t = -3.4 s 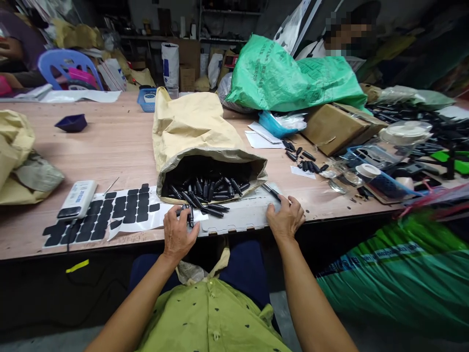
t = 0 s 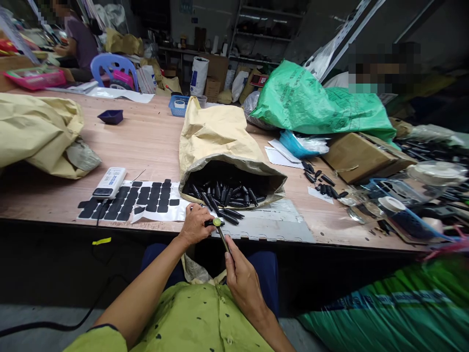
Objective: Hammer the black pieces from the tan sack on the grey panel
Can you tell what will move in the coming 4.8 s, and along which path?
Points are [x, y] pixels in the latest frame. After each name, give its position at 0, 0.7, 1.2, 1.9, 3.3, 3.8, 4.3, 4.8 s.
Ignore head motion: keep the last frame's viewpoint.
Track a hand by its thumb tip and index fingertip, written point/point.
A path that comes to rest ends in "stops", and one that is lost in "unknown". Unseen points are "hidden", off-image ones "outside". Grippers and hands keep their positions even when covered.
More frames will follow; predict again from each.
small hammer with yellow-green head: [223, 240] [264, 234] [267, 232] [267, 232] [221, 234] [264, 230] stops
glossy black piece: [210, 223] [218, 231] hidden hidden hidden hidden hidden hidden
glossy black piece: hidden [198, 211] [198, 211] [195, 212] [208, 219] [210, 219] hidden hidden
left hand: [216, 226]/[216, 223] [218, 236]/[219, 231] [210, 266]/[214, 255] [196, 215]/[195, 213] [213, 222]/[213, 219] [213, 222]/[212, 221] [220, 265]/[221, 260] [230, 221]/[231, 214]
right hand: [229, 255]/[226, 235] [262, 246]/[267, 233] [265, 246]/[269, 233] [266, 246]/[270, 234] [227, 248]/[222, 229] [263, 240]/[267, 227] stops

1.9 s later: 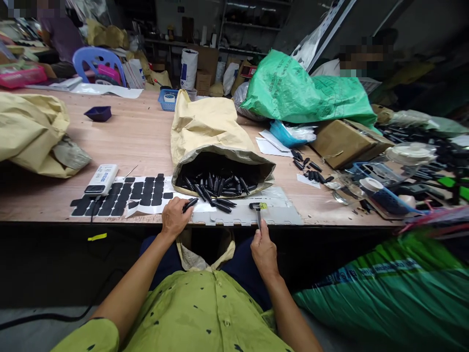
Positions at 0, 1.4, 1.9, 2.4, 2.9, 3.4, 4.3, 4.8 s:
small hammer with yellow-green head: [259, 219] [215, 222] [256, 216] [255, 214] [255, 214] [242, 217] [223, 223] [256, 218]
glossy black piece: [190, 204] [203, 210] [204, 210] hidden hidden hidden hidden hidden
glossy black piece: hidden hidden hidden hidden [224, 207] [213, 209] [210, 210] [216, 218]
left hand: [191, 207]/[189, 205] [207, 213]/[207, 210] [207, 212]/[206, 212] [215, 252]/[216, 247] [223, 210]/[224, 204] [214, 212]/[214, 208] [214, 213]/[215, 208] [218, 222]/[217, 218]
right hand: [258, 231]/[262, 220] [220, 235]/[216, 218] [255, 226]/[259, 214] [254, 226]/[258, 212] [253, 226]/[257, 212] [245, 229]/[244, 214] [228, 234]/[224, 218] [256, 230]/[259, 216]

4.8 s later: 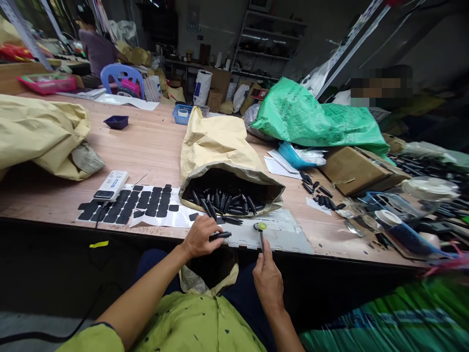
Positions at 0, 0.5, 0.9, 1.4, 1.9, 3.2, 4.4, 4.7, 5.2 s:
small hammer with yellow-green head: [262, 241] [260, 240] [260, 239] [260, 240] [243, 243] [252, 242] [251, 240] [251, 239] [231, 239]
glossy black piece: hidden hidden [214, 213] [216, 227] [216, 228] [217, 227] hidden hidden hidden
left hand: [222, 241]/[221, 236] [216, 230]/[224, 225] [210, 213]/[214, 210] [216, 231]/[216, 226] [217, 232]/[217, 226] [217, 232]/[218, 227] [208, 227]/[215, 214] [206, 226]/[208, 221] [215, 228]/[215, 223]
right hand: [261, 254]/[265, 239] [259, 254]/[263, 239] [259, 254]/[263, 239] [260, 254]/[263, 238] [245, 258]/[244, 238] [253, 255]/[254, 239] [253, 255]/[254, 238] [253, 255]/[254, 239] [234, 255]/[232, 235]

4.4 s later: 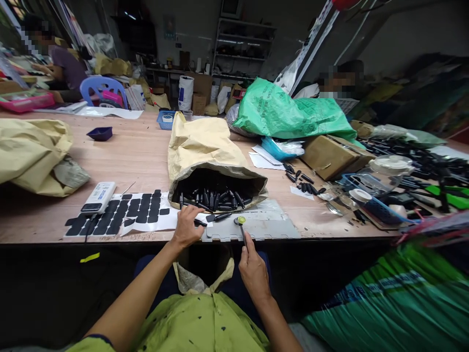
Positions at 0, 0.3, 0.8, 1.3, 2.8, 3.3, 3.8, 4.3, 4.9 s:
small hammer with yellow-green head: [243, 234] [243, 233] [222, 235] [214, 233] [250, 231] [249, 231] [224, 234] [222, 232] [251, 227]
glossy black piece: hidden hidden hidden hidden [182, 200] [205, 222] stops
left hand: [200, 227]/[206, 213] [199, 226]/[201, 221] [207, 227]/[207, 222] [208, 228]/[207, 223] [185, 201]/[181, 204] [206, 226]/[205, 222] stops
right hand: [245, 248]/[245, 232] [245, 248]/[246, 232] [226, 250]/[223, 231] [220, 247]/[216, 229] [251, 244]/[252, 229] [252, 244]/[252, 228] [229, 247]/[226, 229] [225, 245]/[222, 226] [251, 239]/[253, 225]

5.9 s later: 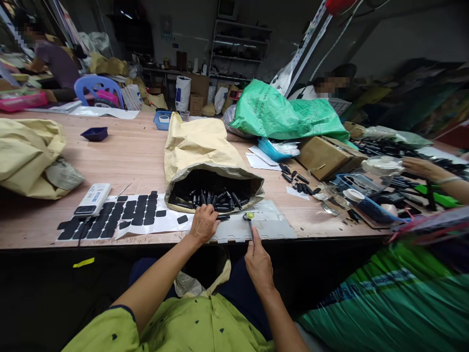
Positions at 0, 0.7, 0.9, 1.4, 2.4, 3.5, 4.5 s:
small hammer with yellow-green head: [251, 229] [227, 233] [223, 230] [218, 228] [247, 229] stops
glossy black piece: [221, 218] [208, 220] [207, 220] [207, 220] [209, 218] hidden hidden
glossy black piece: hidden hidden hidden hidden hidden [186, 204] [210, 223]
left hand: [219, 220]/[219, 218] [207, 223]/[208, 219] [206, 224]/[207, 219] [206, 224]/[207, 219] [206, 220]/[207, 219] [182, 206]/[184, 203] [208, 224]/[206, 222]
right hand: [252, 241]/[254, 226] [231, 245]/[229, 228] [227, 243]/[224, 225] [221, 242]/[218, 223] [247, 241]/[250, 226] stops

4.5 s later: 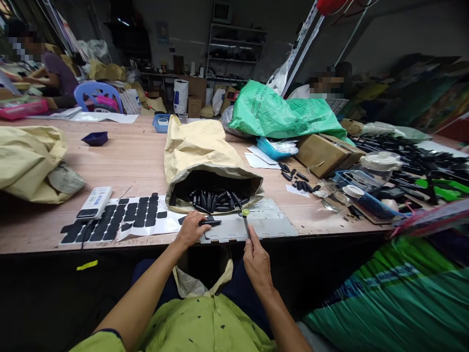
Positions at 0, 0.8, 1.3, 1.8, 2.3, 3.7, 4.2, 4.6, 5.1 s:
small hammer with yellow-green head: [247, 227] [218, 230] [246, 225] [244, 226] [243, 225] [250, 233] [242, 237] [228, 241] [217, 241]
glossy black piece: [210, 223] [208, 222] [210, 224] [217, 247] hidden hidden hidden hidden hidden
left hand: [208, 224]/[207, 222] [209, 225]/[209, 224] [207, 227]/[208, 224] [214, 248]/[213, 243] [212, 239]/[214, 235] [203, 227]/[206, 221] [204, 227]/[206, 224] [204, 228]/[206, 224] [203, 228]/[206, 219]
right hand: [248, 240]/[248, 224] [224, 245]/[220, 227] [249, 237]/[249, 224] [248, 239]/[249, 225] [247, 239]/[248, 224] [245, 244]/[254, 229] [241, 255]/[244, 241] [227, 257]/[226, 242] [219, 257]/[219, 244]

